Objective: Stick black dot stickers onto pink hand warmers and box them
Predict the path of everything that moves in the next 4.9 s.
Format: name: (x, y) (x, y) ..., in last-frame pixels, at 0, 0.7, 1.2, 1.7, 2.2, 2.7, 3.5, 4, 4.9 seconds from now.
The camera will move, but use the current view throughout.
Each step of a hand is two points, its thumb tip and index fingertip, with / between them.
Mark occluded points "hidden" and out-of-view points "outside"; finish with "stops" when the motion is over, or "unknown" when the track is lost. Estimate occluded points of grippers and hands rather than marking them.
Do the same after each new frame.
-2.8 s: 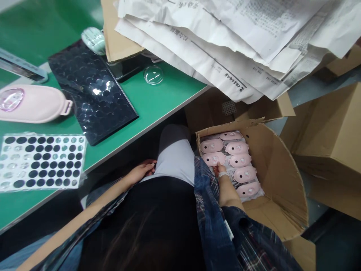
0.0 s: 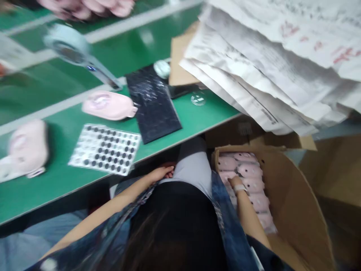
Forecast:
pink hand warmer: (28, 148) (28, 148) (28, 148) (21, 152) outside (8, 199) (33, 190) (43, 148) (72, 144)
left hand: (179, 166)/(178, 168) (66, 243)/(114, 198) outside (18, 136)/(15, 136) outside outside outside/(21, 173) (23, 149)/(28, 136) (49, 144)/(53, 142)

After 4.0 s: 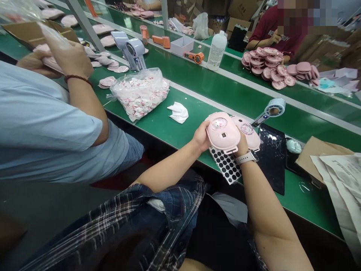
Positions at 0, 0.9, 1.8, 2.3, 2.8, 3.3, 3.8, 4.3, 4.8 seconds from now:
pink hand warmer: (222, 132) (219, 134) (223, 138) (218, 126) (229, 151) (229, 147) (229, 146) (230, 147) (229, 151)
black dot sticker: hidden hidden hidden (251, 156) (245, 167) (238, 170) (235, 169) (234, 171) (235, 174)
left hand: (211, 122)/(220, 119) (211, 124)/(210, 123) (215, 126)/(212, 125) (211, 122)/(206, 116) (227, 143)/(219, 129) (224, 140)/(217, 127) (224, 140)/(216, 126) (226, 142)/(219, 126) (222, 140)/(218, 129)
right hand: (226, 134)/(227, 133) (234, 143)/(236, 141) (239, 147)/(246, 149) (255, 155)/(262, 157) (247, 166)/(264, 170) (240, 170)/(255, 177) (237, 169)/(250, 177) (236, 167)/(245, 174) (249, 169)/(257, 166)

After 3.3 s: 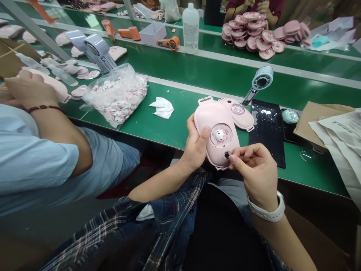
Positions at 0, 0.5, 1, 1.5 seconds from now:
right hand: (228, 154)/(247, 158) (226, 154)/(241, 159) (226, 152)/(237, 157) (241, 150)/(250, 146)

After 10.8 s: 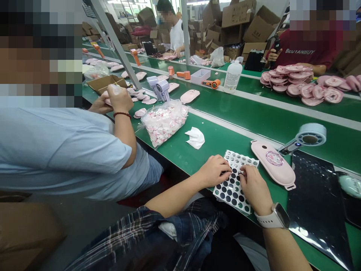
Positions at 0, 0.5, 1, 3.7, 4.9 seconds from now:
pink hand warmer: (190, 96) (190, 96) (190, 96) (190, 96) (212, 144)
sheet of black dot stickers: (236, 181) (236, 183) (235, 183) (233, 182) (258, 175)
left hand: (230, 174)/(231, 175) (231, 175)/(231, 174) (228, 172)/(230, 173) (228, 196)/(222, 196) (211, 142)/(204, 140)

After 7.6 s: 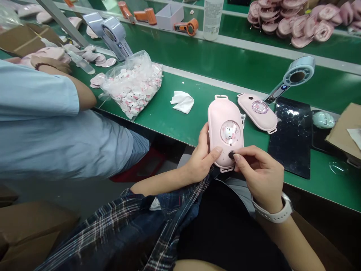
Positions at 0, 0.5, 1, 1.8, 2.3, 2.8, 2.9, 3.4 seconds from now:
pink hand warmer: (226, 133) (227, 130) (227, 130) (241, 141) (245, 144) (263, 152) (275, 159) hidden
black dot sticker: (231, 154) (231, 155) (230, 156) (231, 167) (232, 168) (236, 173) (240, 179) (272, 204)
left hand: (222, 148)/(210, 120) (223, 150)/(210, 119) (223, 152)/(211, 120) (224, 157)/(219, 125) (224, 158)/(221, 127) (228, 167)/(228, 132) (231, 171)/(233, 135) (258, 186)/(261, 153)
right hand: (234, 153)/(234, 156) (234, 153)/(243, 142) (235, 154)/(243, 142) (255, 154)/(260, 147) (254, 154)/(259, 146) (257, 153)/(262, 141) (255, 156)/(260, 141) (294, 177)/(282, 161)

